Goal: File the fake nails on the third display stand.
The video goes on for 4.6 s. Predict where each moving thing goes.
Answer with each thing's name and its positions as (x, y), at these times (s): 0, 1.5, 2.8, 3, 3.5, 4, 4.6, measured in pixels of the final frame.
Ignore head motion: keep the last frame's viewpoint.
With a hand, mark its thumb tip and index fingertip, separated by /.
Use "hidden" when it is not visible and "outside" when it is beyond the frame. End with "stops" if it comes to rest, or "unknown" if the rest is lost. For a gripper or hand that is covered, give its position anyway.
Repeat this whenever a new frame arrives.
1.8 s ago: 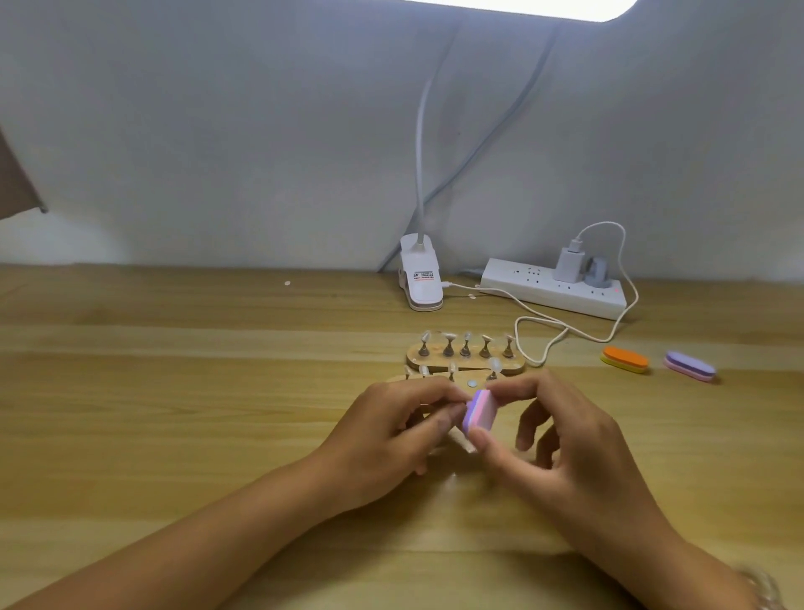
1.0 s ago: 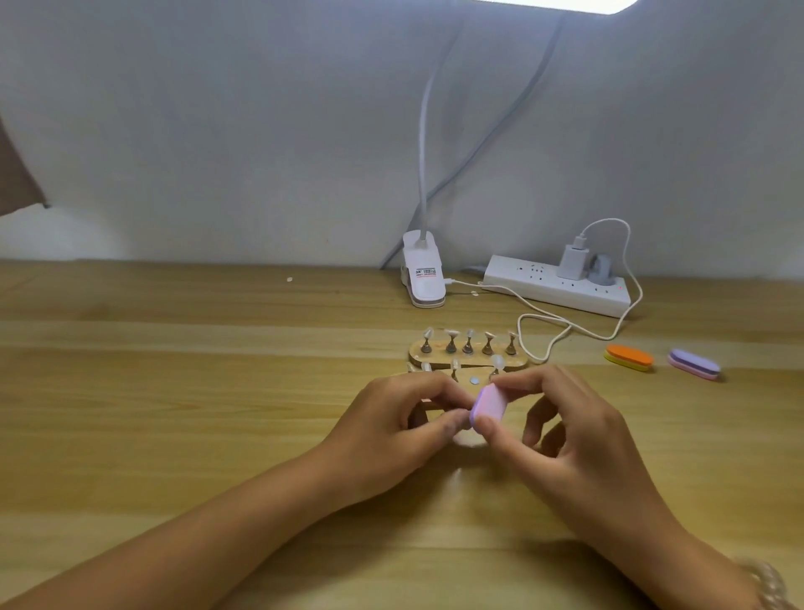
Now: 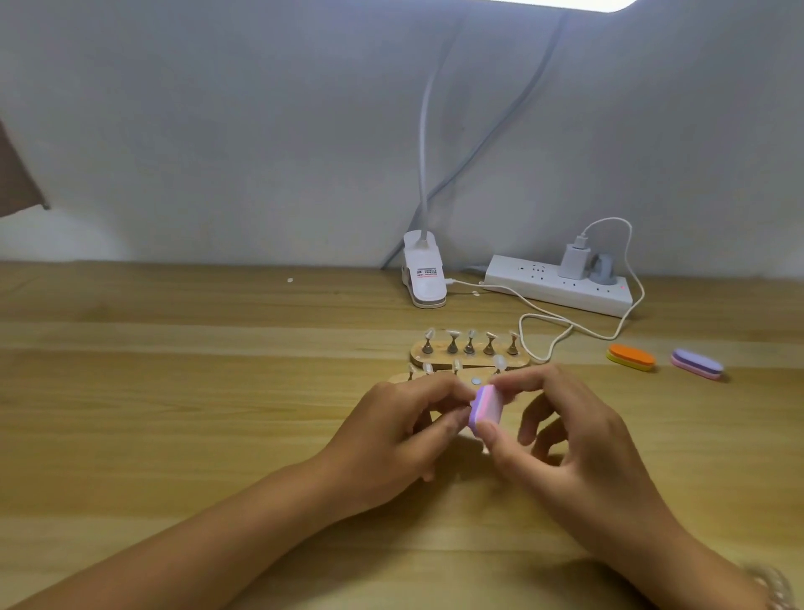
pink and purple nail buffer: (485, 409) (487, 422) (490, 403) (495, 399) stops
fake nail on metal holder: hidden hidden (469, 399) (473, 400) (478, 409) (482, 417) hidden
left hand: (466, 409)/(482, 415) (468, 425)/(475, 421) (460, 399)/(475, 420) (464, 401)/(477, 416) (476, 416)/(476, 413) (476, 424)/(476, 421) (479, 418)/(481, 421)
right hand: (473, 425)/(490, 397) (468, 440)/(497, 410) (470, 425)/(493, 395) (475, 418)/(504, 392) (489, 416)/(497, 401) (486, 415)/(509, 407) (485, 406)/(500, 395)

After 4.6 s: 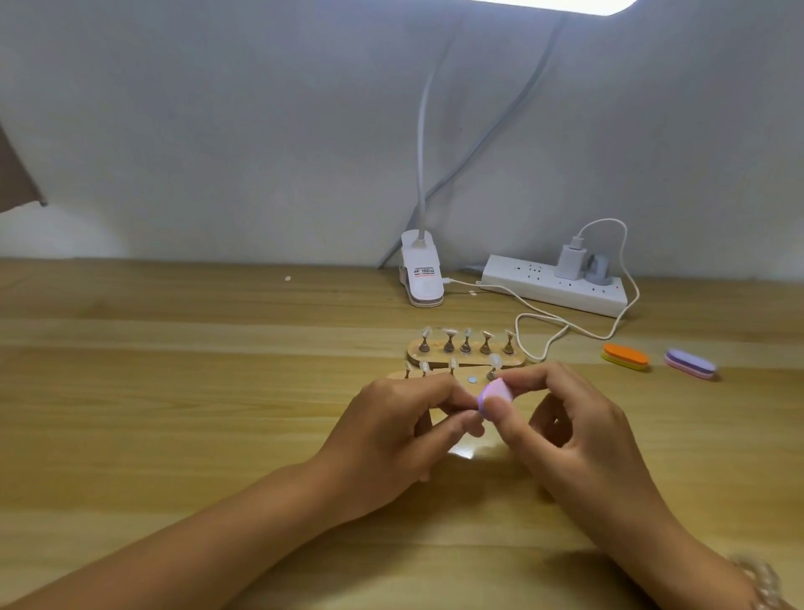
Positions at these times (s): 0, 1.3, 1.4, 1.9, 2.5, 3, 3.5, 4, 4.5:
pink and purple nail buffer: (495, 395) (477, 412) (487, 398) (488, 408) (489, 396) (477, 407) (480, 414) (487, 404) (486, 402)
left hand: (474, 416)/(477, 418) (460, 403)/(473, 414) (463, 406)/(474, 415) (464, 421)/(469, 419) (465, 405)/(472, 411) (463, 402)/(478, 411) (467, 424)/(473, 421) (469, 411)/(479, 410) (465, 407)/(472, 415)
right hand: (480, 403)/(495, 393) (459, 427)/(481, 392) (469, 415)/(492, 393) (469, 419)/(493, 405) (482, 414)/(491, 385) (463, 426)/(477, 390) (461, 430)/(477, 399) (465, 418)/(484, 392) (462, 420)/(482, 378)

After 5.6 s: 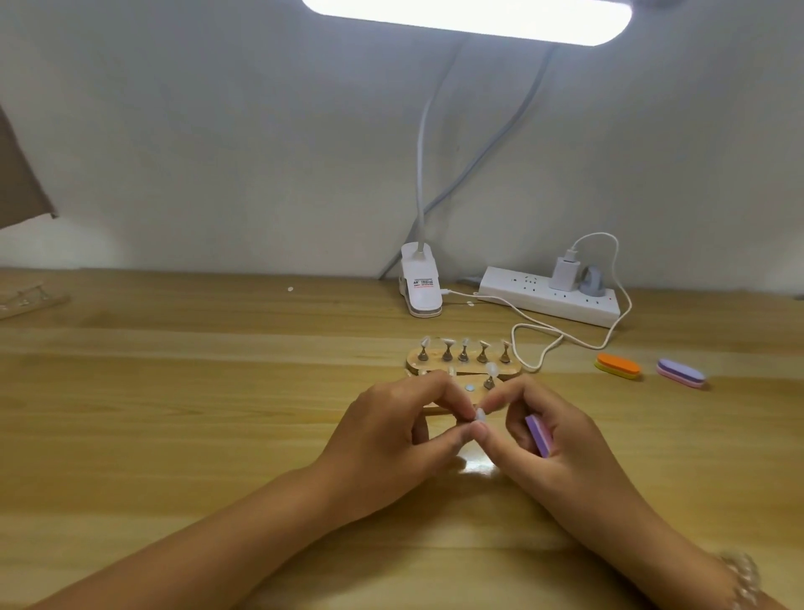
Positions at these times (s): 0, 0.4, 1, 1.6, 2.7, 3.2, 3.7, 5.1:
pink and purple nail buffer: (539, 434) (569, 414) (557, 420) (522, 451) (518, 430) (508, 397) (489, 413) (475, 450)
wooden nail display stand: (460, 387) (448, 393) (470, 418) (462, 405) (460, 396) stops
fake nail on metal holder: (480, 415) (513, 394) (499, 401) (485, 385) stops
fake nail on metal holder: (452, 374) (452, 374) (452, 374) (480, 430) (467, 411) (458, 407) (460, 405) (466, 432)
left hand: (479, 430)/(471, 418) (437, 410)/(415, 358) (455, 440)/(454, 384) (452, 423)/(445, 377) (467, 431)/(468, 422) (458, 415)/(480, 427) (452, 413)/(465, 425) (464, 439)/(478, 446)
right hand: (469, 433)/(477, 415) (510, 405)/(517, 393) (500, 417)/(504, 393) (470, 450)/(476, 427) (470, 431)/(479, 401) (492, 424)/(483, 360) (466, 445)/(480, 391) (447, 471)/(488, 447)

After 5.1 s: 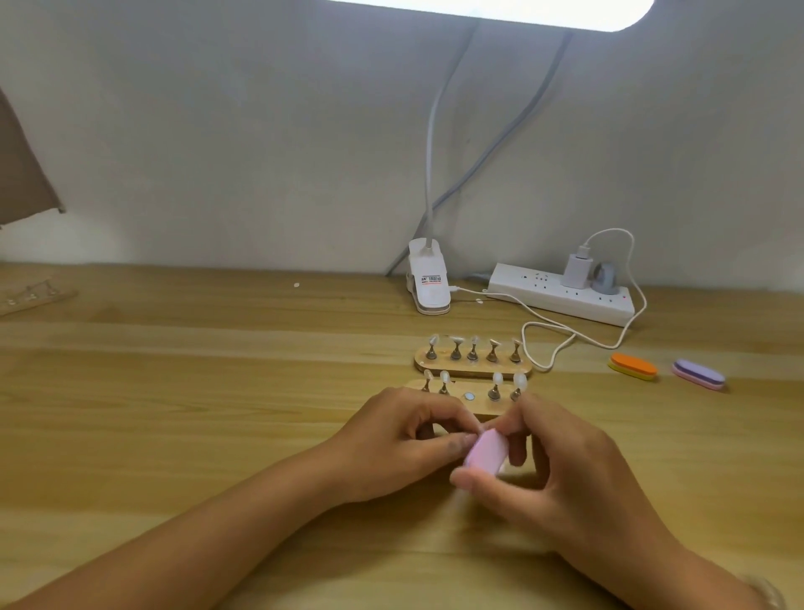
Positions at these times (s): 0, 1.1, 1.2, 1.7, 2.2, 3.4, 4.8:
pink and purple nail buffer: (486, 453) (485, 446) (498, 420) (501, 418) (495, 426) stops
left hand: (474, 440)/(489, 448) (473, 443)/(486, 442) (477, 439)/(487, 444) (474, 431)/(483, 440) (472, 432)/(482, 440) (475, 421)/(487, 429) (474, 436)/(485, 437)
right hand: (457, 475)/(500, 449) (463, 465)/(491, 440) (474, 442)/(501, 430) (476, 435)/(505, 430) (469, 447)/(501, 434) (470, 444)/(494, 424) (468, 445)/(487, 420)

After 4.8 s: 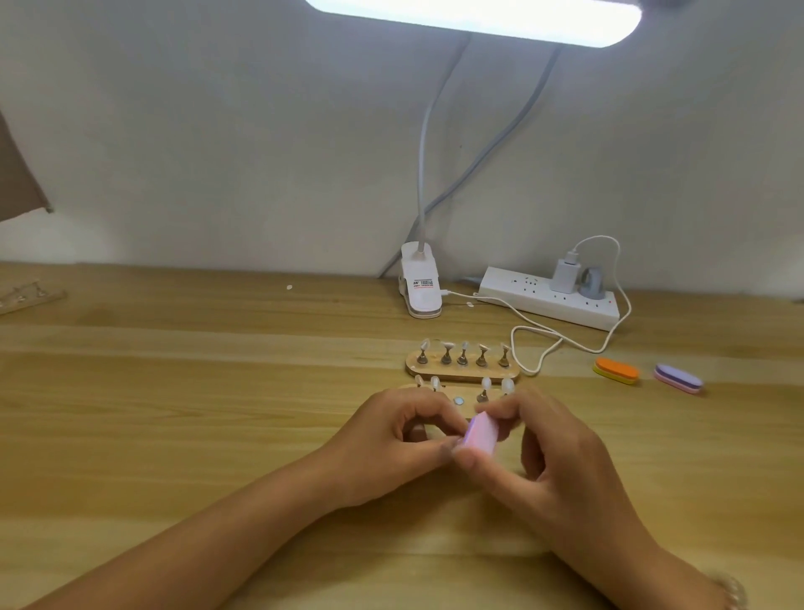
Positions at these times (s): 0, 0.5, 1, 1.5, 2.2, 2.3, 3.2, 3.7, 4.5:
pink and purple nail buffer: (480, 435) (495, 421) (501, 415) (480, 427) (489, 421) (472, 441) (494, 411) (492, 414) (490, 419)
right hand: (456, 452)/(475, 427) (464, 437)/(499, 428) (479, 437)/(498, 416) (465, 450)/(482, 426) (470, 448)/(489, 426) (454, 469)/(476, 439) (475, 439)/(491, 409) (476, 445)/(487, 408) (477, 458)/(483, 411)

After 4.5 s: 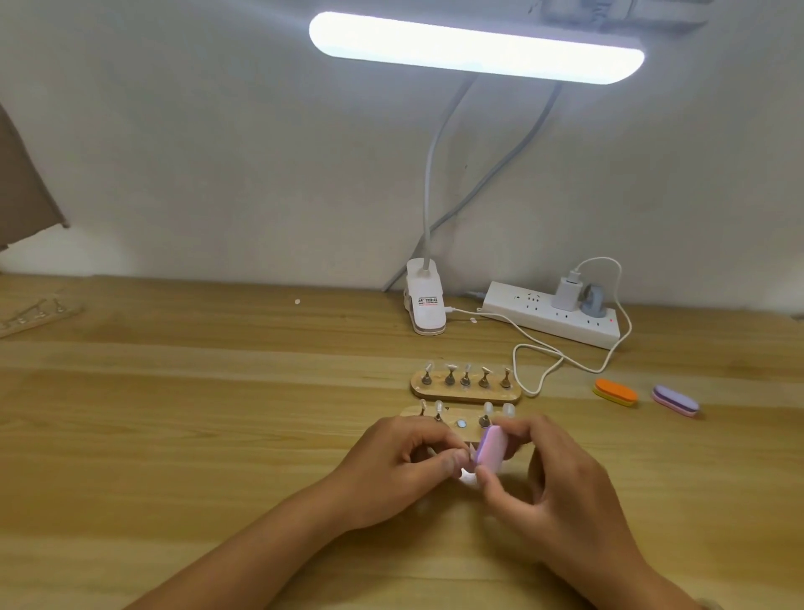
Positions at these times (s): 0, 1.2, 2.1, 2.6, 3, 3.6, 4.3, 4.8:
pink and purple nail buffer: (491, 449) (474, 468) (481, 455) (473, 464) (489, 442) (473, 463) (498, 440) (503, 437)
left hand: (463, 453)/(474, 468) (459, 455)/(475, 455) (460, 459)/(476, 459) (462, 456)/(481, 457) (461, 446)/(474, 459) (460, 451)/(475, 450) (460, 456)/(471, 451) (464, 445)/(477, 453)
right hand: (478, 486)/(485, 441) (458, 501)/(479, 460) (467, 485)/(483, 453) (459, 492)/(479, 463) (472, 472)/(487, 436) (463, 487)/(470, 451) (471, 464)/(501, 447) (488, 466)/(502, 430)

